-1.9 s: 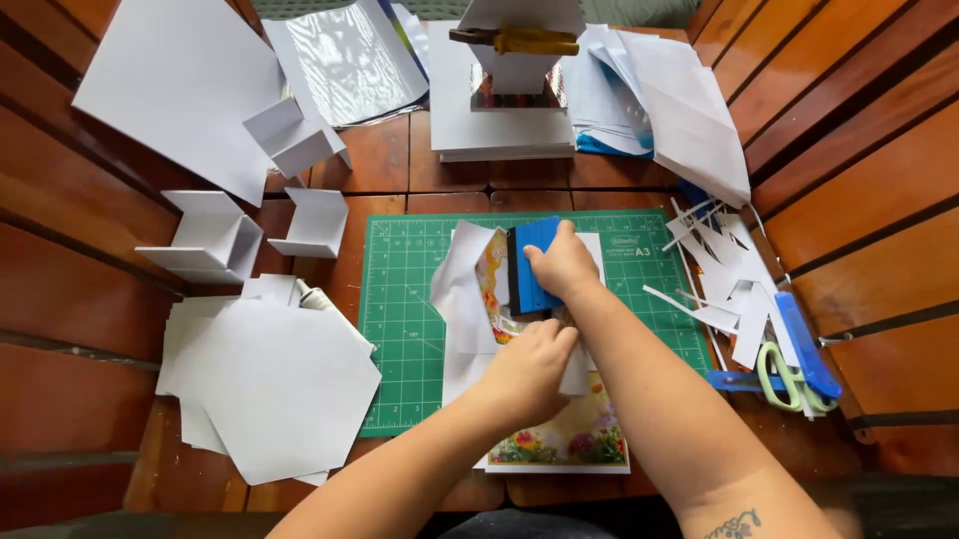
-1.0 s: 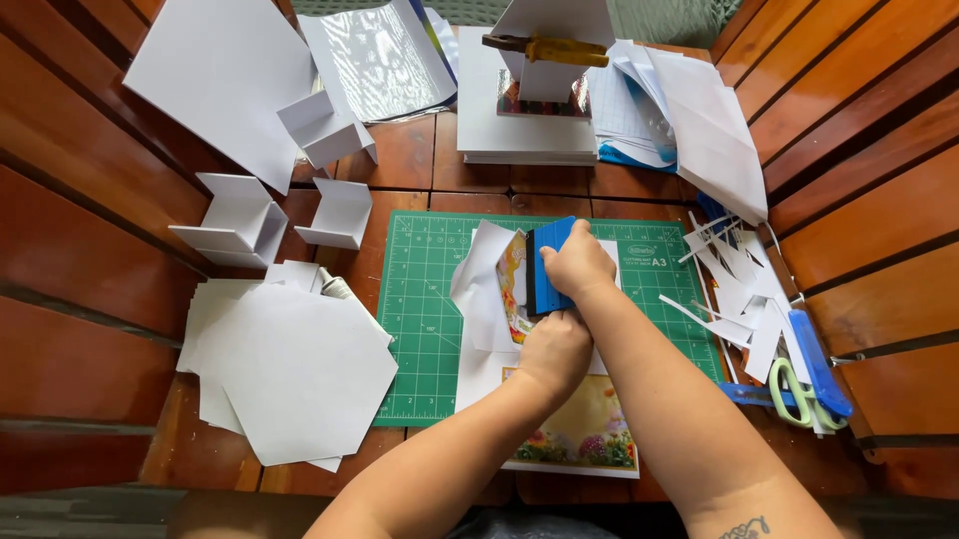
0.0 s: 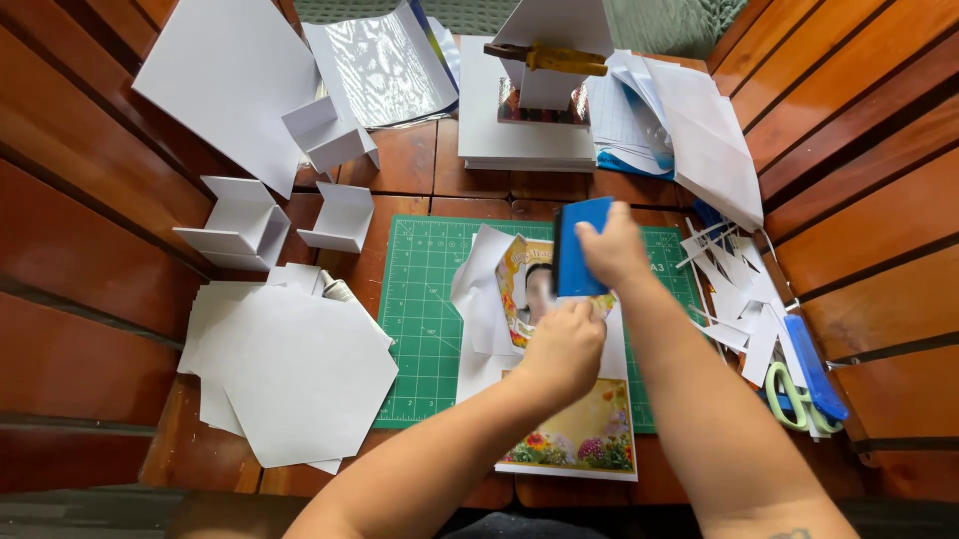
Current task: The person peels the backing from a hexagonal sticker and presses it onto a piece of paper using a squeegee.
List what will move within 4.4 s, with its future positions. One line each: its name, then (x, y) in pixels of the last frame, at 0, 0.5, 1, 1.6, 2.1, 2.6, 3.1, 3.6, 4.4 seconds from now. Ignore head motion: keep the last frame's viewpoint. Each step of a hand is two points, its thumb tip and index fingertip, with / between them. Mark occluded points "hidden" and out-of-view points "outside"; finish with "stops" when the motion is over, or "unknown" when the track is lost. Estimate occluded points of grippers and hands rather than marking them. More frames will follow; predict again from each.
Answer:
blue squeegee: (583, 249) (651, 286) (619, 317) (559, 311) (558, 314) (558, 314) (626, 322) (602, 294) (592, 282)
small white paper square: (577, 305) (571, 299) (556, 284) (563, 276) (554, 283) (555, 285) stops
left hand: (589, 341)/(591, 337) (559, 323)/(569, 282) (534, 305)/(555, 267) (553, 309)/(564, 257) (535, 308)/(556, 266) (537, 309)/(557, 267) (547, 314)/(563, 270) (553, 315)/(566, 271) (545, 315)/(560, 266)
right hand: (579, 225)/(606, 216) (660, 270)/(667, 262) (613, 307)/(644, 285) (552, 298)/(583, 280) (552, 298)/(583, 286) (559, 301)/(585, 286) (618, 314)/(652, 296) (601, 282)/(625, 268) (590, 270)/(612, 263)

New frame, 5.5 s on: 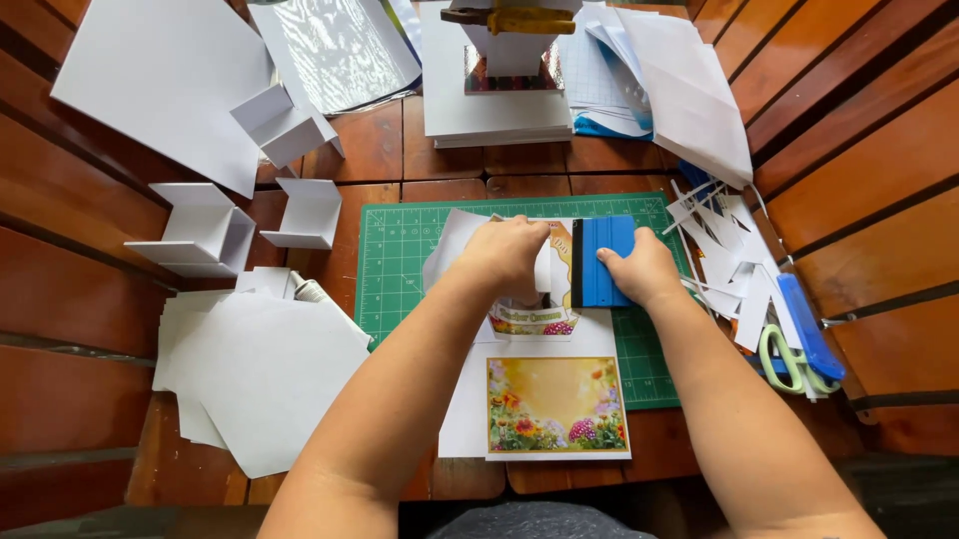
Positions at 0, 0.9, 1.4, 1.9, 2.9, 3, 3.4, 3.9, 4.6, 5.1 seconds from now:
blue squeegee: (604, 262) (555, 298) (542, 297) (629, 295) (596, 257) (576, 244) (531, 232) (532, 241) stops
white sticker backing paper: (448, 246) (448, 246) (448, 246) (448, 246) (469, 290) (468, 291) (459, 278) (452, 274) (120, 318) outside
small white paper square: (545, 269) (546, 266) (537, 267) (553, 274) (528, 280) stops
left hand: (530, 301)/(540, 245) (529, 295)/(545, 244) (519, 294)/(536, 243) (533, 301)/(551, 247) (490, 238)/(472, 210) (483, 241)/(463, 215) (449, 276)/(422, 274) (421, 268)/(418, 283) (83, 367)/(83, 355) unknown
right hand: (601, 250)/(630, 243) (555, 284)/(579, 275) (541, 283)/(569, 276) (628, 287)/(661, 281) (594, 243)/(610, 238) (577, 229)/(591, 228) (548, 221)/(545, 228) (544, 223)/(547, 226) (546, 230)/(544, 234) (549, 228)/(549, 235)

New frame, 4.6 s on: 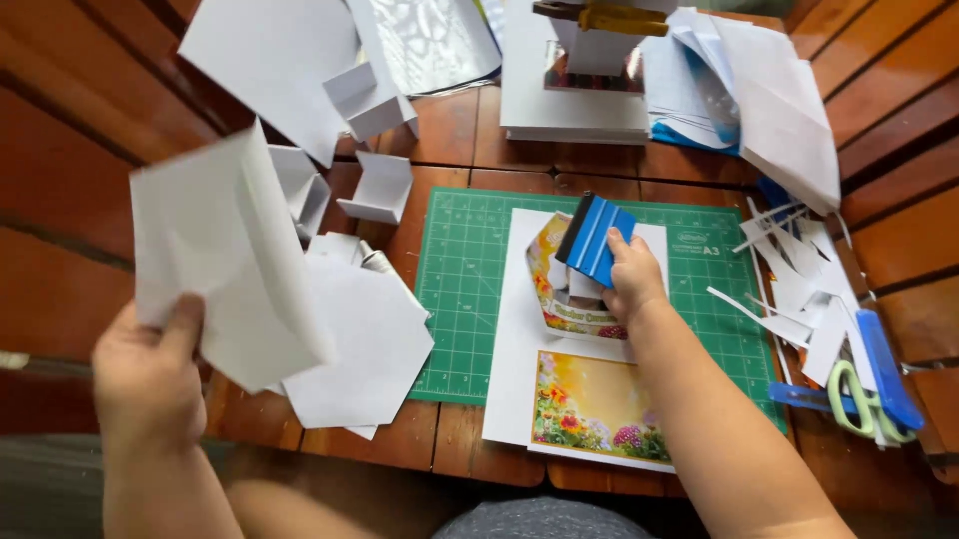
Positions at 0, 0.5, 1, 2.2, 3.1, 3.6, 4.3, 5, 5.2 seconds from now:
blue squeegee: (596, 240) (597, 239) (616, 226) (573, 265) (591, 249) (578, 246) (549, 226) (613, 314) (587, 311)
white sticker backing paper: (225, 258) (187, 509) stops
right hand: (613, 230)/(609, 234) (615, 228)/(613, 236) (636, 220)/(628, 228) (570, 264)/(604, 231) (587, 249)/(624, 216) (571, 252)/(611, 217) (538, 234)/(567, 204) (619, 324)/(630, 290) (591, 322)/(606, 296)

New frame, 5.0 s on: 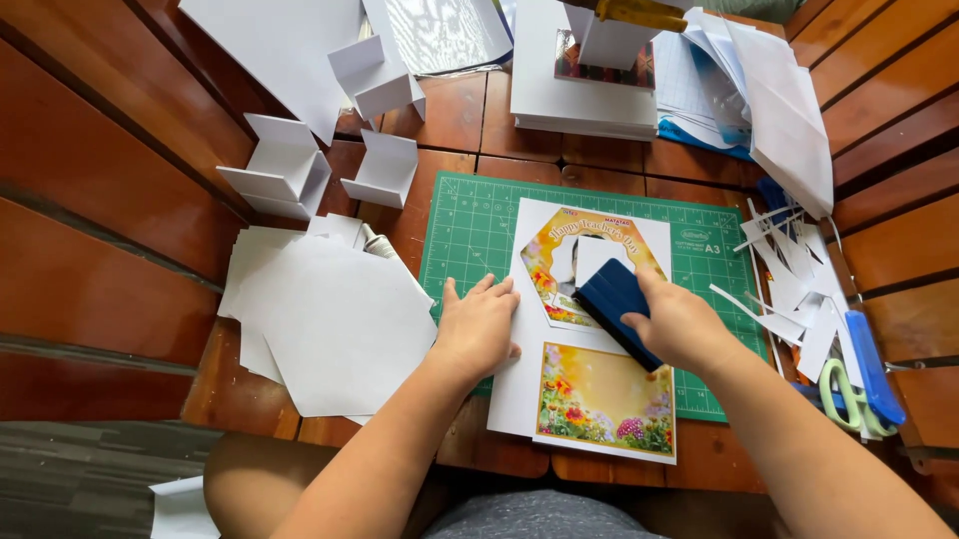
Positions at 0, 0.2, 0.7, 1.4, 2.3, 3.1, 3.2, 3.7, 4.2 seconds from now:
blue squeegee: (620, 311) (595, 307) (556, 300) (681, 275) (652, 291) (589, 293) (585, 294) (555, 305) (522, 366)
small white paper square: (598, 258) (598, 258) (598, 258) (606, 267) (639, 276) (644, 249) (645, 248) (642, 251) (623, 281)
left hand: (515, 353)/(514, 299) (515, 353)/(514, 299) (517, 354)/(515, 300) (579, 314)/(583, 269) (590, 302)/(617, 256) (595, 279)/(624, 230) (596, 275)/(626, 225) (600, 283)/(630, 223) (585, 297)/(618, 253)
right hand: (627, 321)/(638, 288) (599, 318)/(615, 293) (556, 298)/(580, 277) (676, 273)/(700, 250) (654, 288)/(678, 272) (598, 283)/(620, 275) (588, 281)/(615, 273) (567, 276)/(584, 267) (520, 323)/(531, 314)

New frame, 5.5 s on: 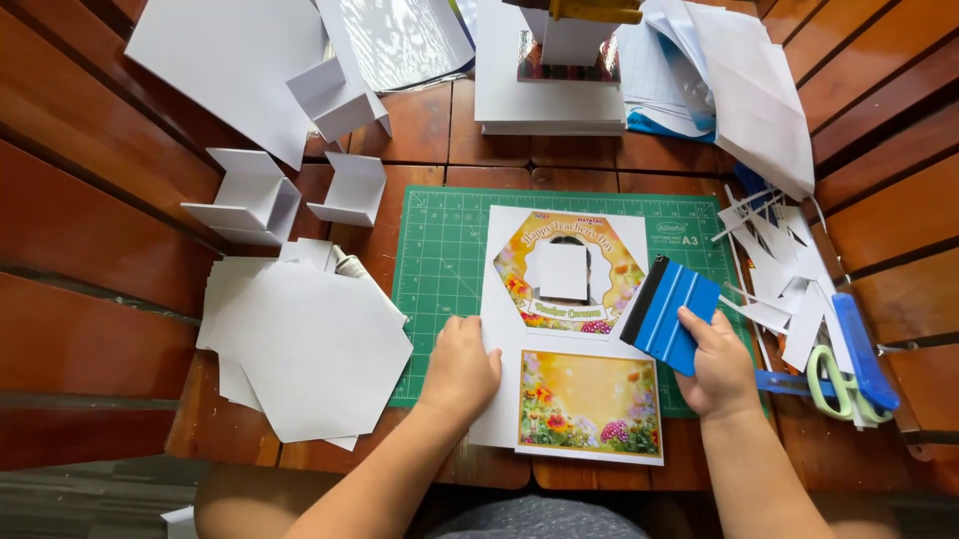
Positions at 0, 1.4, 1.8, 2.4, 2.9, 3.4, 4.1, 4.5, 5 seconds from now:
blue squeegee: (670, 314) (710, 288) (636, 302) (551, 282) (525, 253) (565, 242) (538, 243) (557, 252) (546, 250)
white sheet with floral rectangle print: (566, 337) (587, 336) stops
small white paper square: (562, 271) (582, 278) (571, 283) stops
left hand: (494, 353)/(476, 326) (591, 303)/(590, 250) (526, 302)/(511, 259) (510, 339)/(501, 311) stops
right hand: (685, 310)/(688, 302) (721, 281)/(729, 258) (632, 313)/(653, 268) (550, 286)/(571, 230) (525, 255)/(546, 208) (586, 238)/(564, 246) (554, 239)/(541, 242) (572, 255)/(561, 257) (565, 254)/(551, 250)

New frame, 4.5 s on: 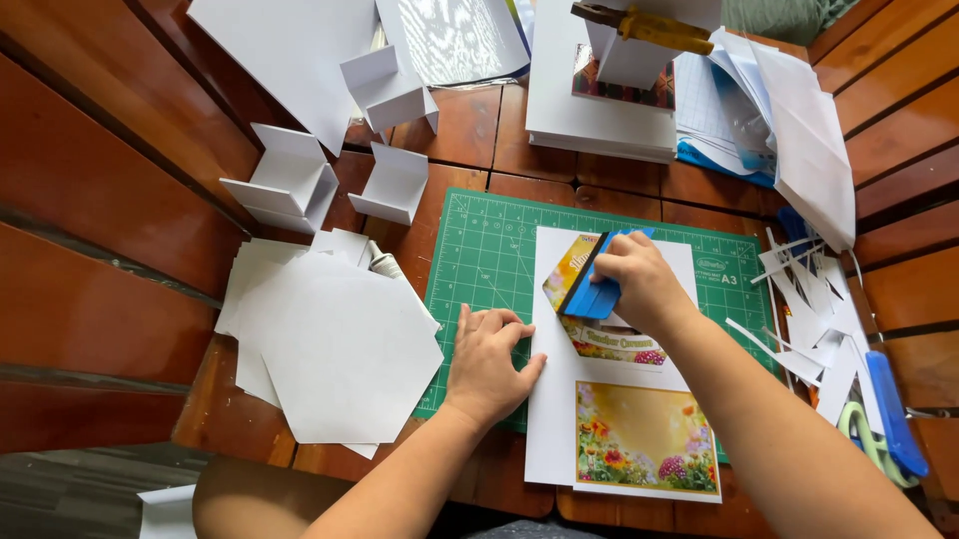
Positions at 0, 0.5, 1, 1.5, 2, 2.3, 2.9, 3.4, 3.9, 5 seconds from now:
blue squeegee: (598, 275) (583, 271) (624, 259) (613, 306) (576, 293) (557, 291) (589, 306) (625, 227) (609, 292) (599, 260)
right hand: (611, 279)/(602, 281) (602, 277)/(590, 271) (627, 263)/(650, 239) (607, 295)/(629, 261) (571, 281)/(595, 257) (548, 282)/(574, 256) (585, 296)/(608, 270) (619, 234)/(632, 202) (620, 305)/(605, 315) (636, 263)/(613, 262)

